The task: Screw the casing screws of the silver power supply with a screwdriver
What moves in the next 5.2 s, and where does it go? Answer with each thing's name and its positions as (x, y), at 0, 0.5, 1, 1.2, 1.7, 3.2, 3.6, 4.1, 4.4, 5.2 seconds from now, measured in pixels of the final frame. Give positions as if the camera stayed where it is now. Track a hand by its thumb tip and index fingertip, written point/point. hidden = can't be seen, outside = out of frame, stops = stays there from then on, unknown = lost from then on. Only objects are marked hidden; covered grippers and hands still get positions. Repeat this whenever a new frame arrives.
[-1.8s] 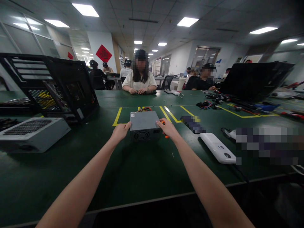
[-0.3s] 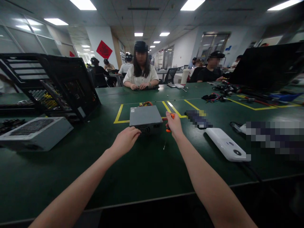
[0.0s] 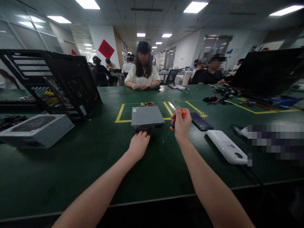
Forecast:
orange and black screwdriver: (176, 122) (170, 121) (169, 123) (183, 121) (187, 123) (167, 120) (165, 120) (182, 120) (179, 129) (168, 141)
small screw: hidden hidden hidden (158, 143) (159, 144) hidden hidden hidden (152, 137) (151, 137)
left hand: (148, 139)/(150, 138) (151, 140)/(149, 139) (152, 140)/(153, 141) (157, 145)/(157, 145) (158, 146)/(159, 145) (149, 133)/(149, 133) (148, 133)/(148, 131) (148, 132)/(149, 134) (150, 135)/(152, 138) (150, 136)/(152, 138)
right hand: (179, 107)/(177, 112) (165, 114)/(166, 116) (178, 108)/(168, 120) (204, 99)/(186, 118) (219, 100)/(194, 123) (159, 118)/(163, 122) (158, 121)/(159, 121) (192, 106)/(177, 115) (204, 112)/(183, 130) (187, 139)/(162, 149)

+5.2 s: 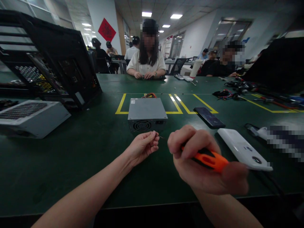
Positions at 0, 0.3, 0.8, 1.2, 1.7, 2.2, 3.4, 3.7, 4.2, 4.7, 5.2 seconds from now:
silver power supply: (147, 114) (147, 114) (147, 114) (147, 114) (147, 114) (147, 114) (146, 113) (146, 113) (146, 113) (141, 115) (141, 114)
orange and black screwdriver: (197, 154) (170, 150) (156, 169) (158, 157) (158, 154) (158, 153) (158, 153) (160, 153) (159, 154) (156, 156) (149, 155)
small screw: (157, 134) (149, 127) (151, 132) hidden hidden hidden hidden hidden hidden hidden hidden
left hand: (156, 133)/(158, 136) (147, 124)/(149, 127) (152, 127)/(153, 133) (147, 126)/(154, 128) (144, 125)/(153, 127) (145, 126)/(153, 129) (149, 130)/(151, 125) (160, 136)/(161, 141) (148, 126)/(154, 117) (143, 128)/(149, 117) (142, 126)/(146, 119)
right hand: (243, 158)/(186, 164) (184, 161)/(169, 146) (153, 165)/(151, 163) (157, 151)/(155, 150) (156, 149)/(153, 147) (159, 148)/(152, 146) (159, 148)/(156, 147) (160, 147)/(156, 146) (160, 147)/(154, 146) (156, 148)/(151, 148) (151, 147)/(142, 147)

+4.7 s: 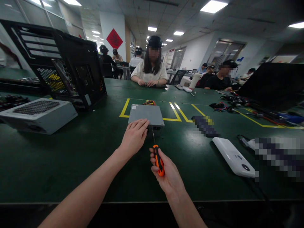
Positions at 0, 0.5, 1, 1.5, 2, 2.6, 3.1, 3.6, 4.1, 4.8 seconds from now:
right hand: (158, 149)/(153, 149) (153, 149)/(146, 148) (155, 150)/(151, 149) (154, 151)/(151, 150) (154, 152)/(150, 150) (155, 151)/(149, 148) (155, 151)/(150, 149) (156, 152)/(150, 148) (156, 152)/(153, 150) (156, 151)/(149, 148)

